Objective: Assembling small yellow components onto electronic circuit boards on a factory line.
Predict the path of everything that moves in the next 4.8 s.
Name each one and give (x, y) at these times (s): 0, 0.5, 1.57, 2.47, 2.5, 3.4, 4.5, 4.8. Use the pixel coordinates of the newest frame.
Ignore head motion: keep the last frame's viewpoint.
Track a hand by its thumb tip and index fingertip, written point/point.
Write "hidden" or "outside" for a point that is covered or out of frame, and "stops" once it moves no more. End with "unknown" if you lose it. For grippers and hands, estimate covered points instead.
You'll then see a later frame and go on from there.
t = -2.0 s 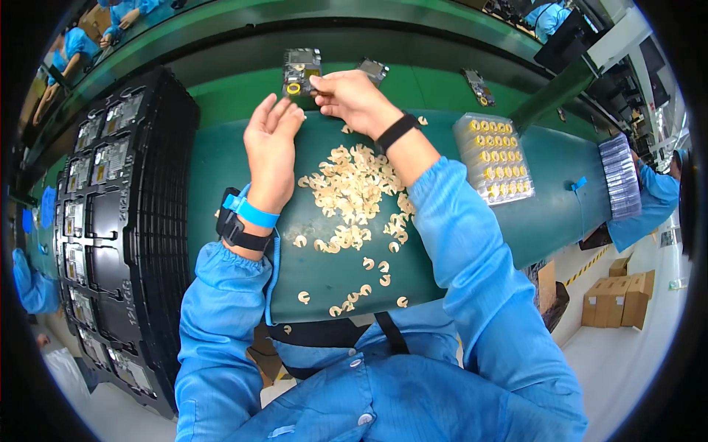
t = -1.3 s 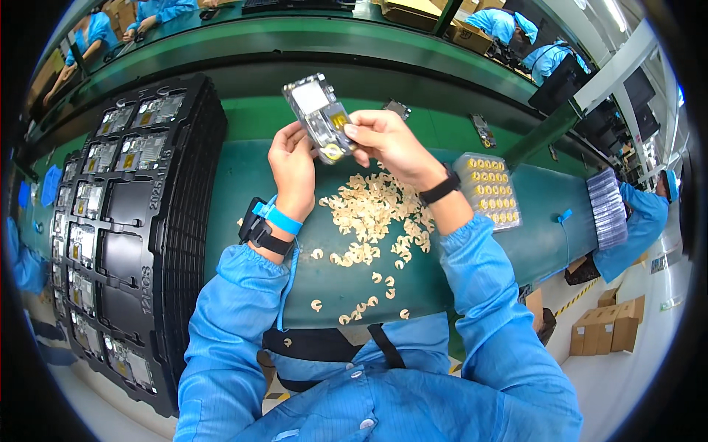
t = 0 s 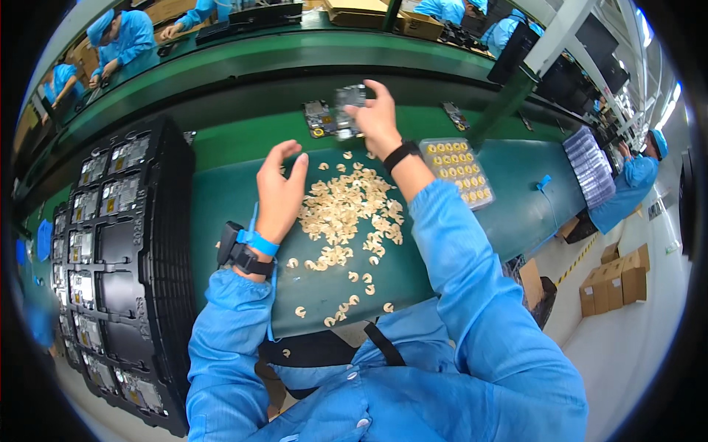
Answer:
black circuit board with silver shield: (351, 112) (317, 135) hidden (315, 144) (314, 144) stops
clear plastic blister tray: (457, 172) (457, 172) (454, 174) (456, 174) (455, 172) (540, 176) (469, 136) (474, 139)
left hand: (304, 159)/(297, 147) (307, 156)/(315, 152) unknown
right hand: (347, 115)/(364, 89) (456, 200)/(463, 198) (475, 201)/(475, 199) (478, 196)/(479, 196) (479, 196)/(479, 196) (588, 204)/(580, 201) (479, 186)/(477, 183) (490, 188)/(487, 186)

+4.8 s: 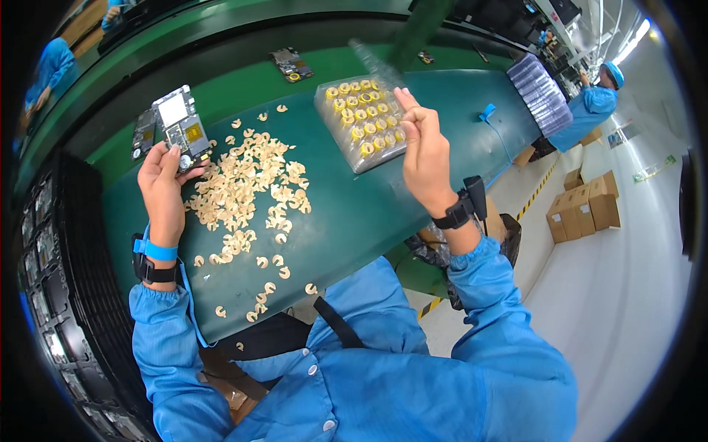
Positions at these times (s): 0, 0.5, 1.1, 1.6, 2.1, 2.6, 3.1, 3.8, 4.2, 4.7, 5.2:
clear plastic blister tray: (378, 71) (391, 80) (475, 68) (411, 72) (408, 78) (397, 85) (391, 86) (390, 74) (389, 77) (386, 77) (448, 79)
right hand: (406, 125)/(401, 123) (425, 121)/(422, 120) (504, 108)/(498, 104) (450, 110)/(449, 112) (438, 115)/(439, 117) (432, 115)/(433, 117) (425, 114)/(422, 116) (429, 108)/(427, 109) (418, 114)/(417, 112) (409, 125)/(409, 122) (481, 101)/(475, 101)

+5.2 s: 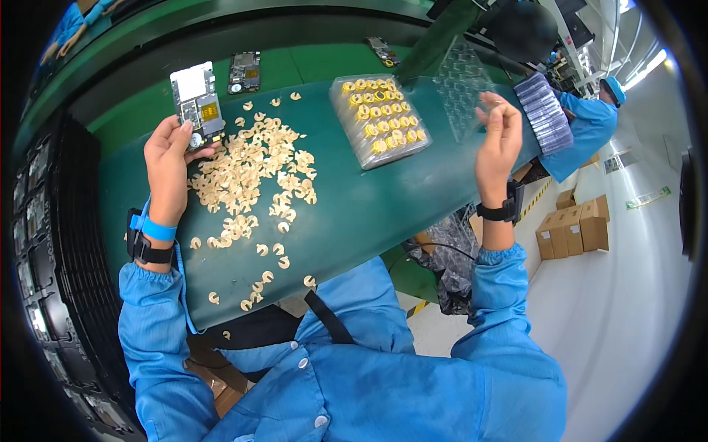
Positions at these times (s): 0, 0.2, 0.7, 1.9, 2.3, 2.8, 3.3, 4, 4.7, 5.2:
black circuit board with silver shield: (197, 104) (196, 104) (192, 104) (196, 99) (200, 105) (227, 113) (211, 112) (213, 115) (215, 113) (228, 118)
clear plastic blister tray: (465, 88) (485, 98) (519, 219) hidden hidden hidden hidden hidden hidden hidden
small yellow ring: hidden hidden hidden hidden (396, 145) (251, 115) (214, 127) (217, 127) (211, 126) (218, 136)
left hand: (189, 124)/(199, 119) (189, 124)/(199, 118) (181, 124)/(190, 119) (185, 119)/(196, 112) (189, 123)/(186, 102) (211, 133)/(220, 131) (210, 134)/(216, 131) (212, 136)/(217, 131) (206, 134)/(211, 131) (209, 135)/(222, 139)
right hand: (494, 113)/(487, 112) (527, 127)/(519, 122) (561, 232)/(554, 232) (462, 171)/(466, 160) (410, 159)/(404, 146) (260, 113)/(257, 114) (228, 126)/(227, 125) (230, 137)/(230, 129) (231, 124)/(237, 113) (236, 135)/(229, 126)

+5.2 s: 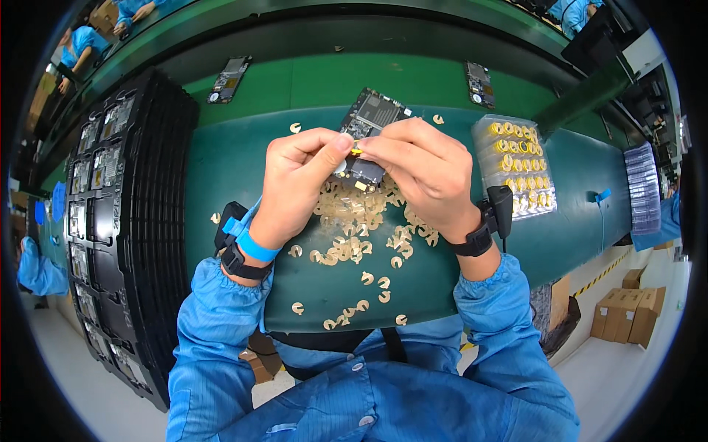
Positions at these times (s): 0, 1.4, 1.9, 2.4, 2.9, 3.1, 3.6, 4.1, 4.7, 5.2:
black circuit board with silver shield: (371, 130) (383, 107) (377, 113) (373, 130) (366, 136) (365, 137) (360, 143) (348, 148) (355, 98) (433, 70)
small yellow ring: (356, 150) (382, 125) (351, 149) (352, 157) (351, 159) (351, 161) (345, 164) (334, 166) (320, 139) (419, 83)
left hand: (345, 145)/(358, 151) (345, 137)/(361, 127) (344, 139)/(362, 130) (348, 142)/(365, 132) (346, 141)/(364, 131) (350, 142)/(365, 130) (349, 140)/(360, 124) (336, 136)/(349, 120) (336, 132)/(345, 118) (330, 116)/(333, 104)
right hand: (379, 156)/(375, 146) (396, 122)/(387, 122) (375, 145)/(377, 139) (375, 145)/(379, 142) (372, 145)/(381, 144) (372, 146)/(381, 144) (373, 140)/(378, 133) (377, 152)/(368, 139) (377, 125)/(393, 114) (427, 69)/(440, 76)

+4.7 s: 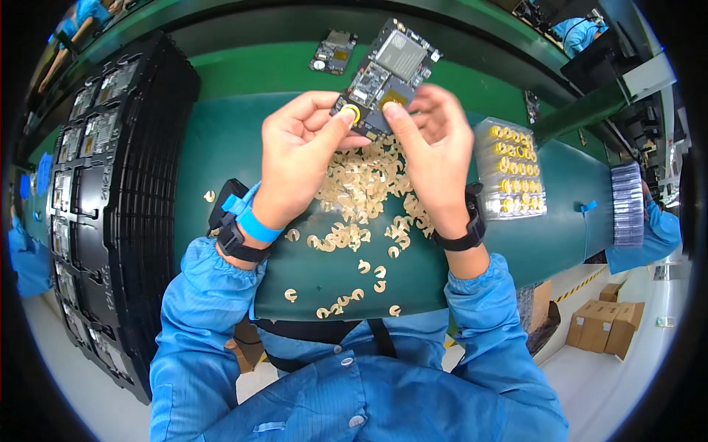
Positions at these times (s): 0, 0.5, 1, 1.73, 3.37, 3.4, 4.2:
black circuit board with silver shield: (386, 80) (441, 70) (517, 85) stops
black circuit board with silver shield: (532, 106) (532, 106) (532, 106) (592, 172) (392, 109) (388, 110) (372, 111)
small yellow ring: (350, 114) (427, 80) (516, 97) stops
small yellow ring: hidden hidden hidden hidden (430, 131) (412, 129) (359, 121)
left hand: (349, 115)/(358, 103) (341, 100)/(342, 90) (333, 104)/(343, 104) (340, 117)/(347, 115) (362, 135)/(372, 129) (365, 136)/(375, 130) (359, 129)/(369, 130)
right hand: (390, 113)/(405, 105) (432, 68)/(444, 76) (574, 156)/(575, 160) (581, 172)/(579, 165) (447, 140)/(444, 143) (430, 135)/(427, 139) (375, 132)/(371, 123)

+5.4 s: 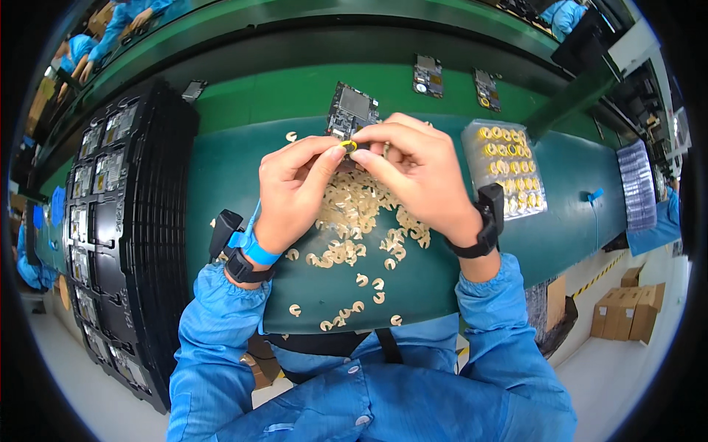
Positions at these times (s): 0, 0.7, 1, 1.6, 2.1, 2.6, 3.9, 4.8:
black circuit board with silver shield: (352, 122) (360, 135) (366, 116) (371, 117) (368, 122) (362, 127) (351, 146) (367, 72)
small yellow ring: (347, 146) (351, 149) (374, 135) (352, 149) (351, 149) (352, 145) (344, 145) (356, 100)
left hand: (338, 153)/(345, 145) (342, 151)/(357, 154) (343, 150)/(348, 120) (336, 143)/(356, 128) (338, 143)/(357, 128) (339, 146)/(350, 123) (335, 142)/(351, 121) (330, 138)/(328, 119)
right hand: (368, 156)/(371, 142) (370, 158)/(368, 144) (381, 144)/(379, 144) (365, 151)/(369, 152) (368, 151)/(368, 147) (367, 150)/(369, 146) (362, 157)/(362, 147) (370, 90)/(382, 102)

